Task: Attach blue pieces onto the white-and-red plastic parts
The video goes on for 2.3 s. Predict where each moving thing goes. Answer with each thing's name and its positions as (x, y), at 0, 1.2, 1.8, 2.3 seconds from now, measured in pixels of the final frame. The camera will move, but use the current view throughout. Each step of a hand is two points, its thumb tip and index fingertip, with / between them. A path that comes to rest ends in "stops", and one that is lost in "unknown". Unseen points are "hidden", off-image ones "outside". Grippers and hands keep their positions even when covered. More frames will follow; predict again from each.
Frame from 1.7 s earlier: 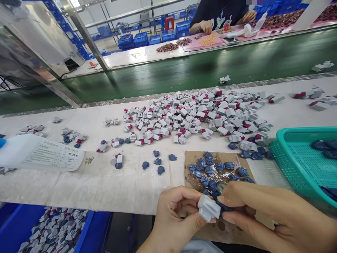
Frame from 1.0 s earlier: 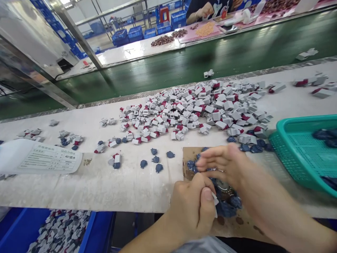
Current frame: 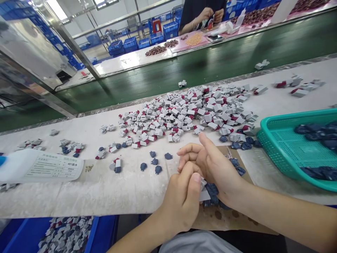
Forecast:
white-and-red plastic part: (204, 191) (172, 173) (138, 154) (135, 154)
blue plastic piece: hidden (180, 172) (145, 148) (142, 148)
white-and-red plastic part: (182, 84) (182, 84) (149, 91) (155, 95)
left hand: (196, 169)/(201, 185) (174, 154)/(178, 167) (138, 143)/(148, 150) (135, 146)/(147, 150)
right hand: (193, 128)/(179, 156) (164, 116)/(159, 144) (147, 91)/(150, 88) (152, 101)/(152, 98)

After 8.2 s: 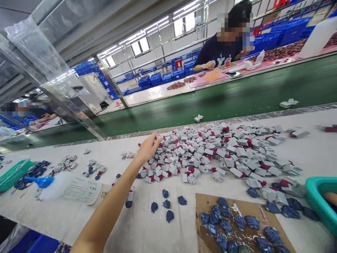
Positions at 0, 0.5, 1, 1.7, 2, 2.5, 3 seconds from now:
white-and-red plastic part: (157, 139) (191, 189) (201, 234) (199, 235) (199, 238) (203, 242) (210, 251)
left hand: (161, 138)/(161, 138) (200, 197)/(191, 187) (214, 246)/(203, 230) (205, 243)/(200, 231) (203, 249)/(200, 234) (207, 250)/(202, 238) outside/(210, 247)

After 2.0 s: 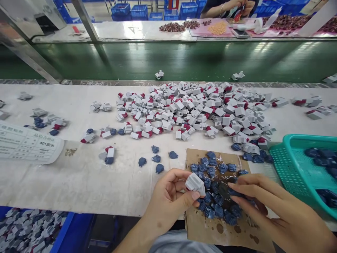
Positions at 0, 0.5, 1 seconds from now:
white-and-red plastic part: (195, 184) (197, 187) (205, 193)
left hand: (202, 193)/(194, 181) (204, 193)/(195, 184) (215, 203)/(202, 190)
right hand: (237, 198)/(229, 189) (236, 208)/(228, 198) unknown

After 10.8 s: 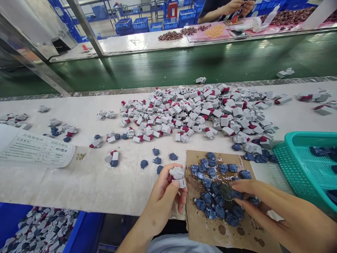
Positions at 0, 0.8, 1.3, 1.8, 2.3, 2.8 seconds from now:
white-and-red plastic part: (177, 176) (194, 191) (204, 208) (206, 207) (208, 213) (209, 212)
blue plastic piece: (236, 194) (232, 200) (229, 206) (225, 209) (222, 212) hidden
left hand: (181, 178)/(182, 170) (206, 201)/(198, 189) (226, 228)/(209, 204) (219, 218)/(213, 207) (215, 216)/(216, 208) (213, 201)/(214, 210)

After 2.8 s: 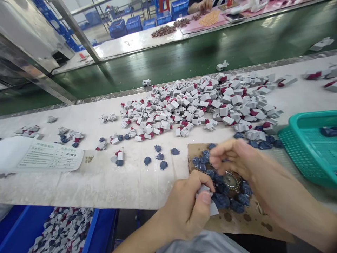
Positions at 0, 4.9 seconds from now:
left hand: (210, 188)/(214, 198) (95, 230)/(116, 235)
right hand: (219, 146)/(210, 164) (239, 166)/(226, 162)

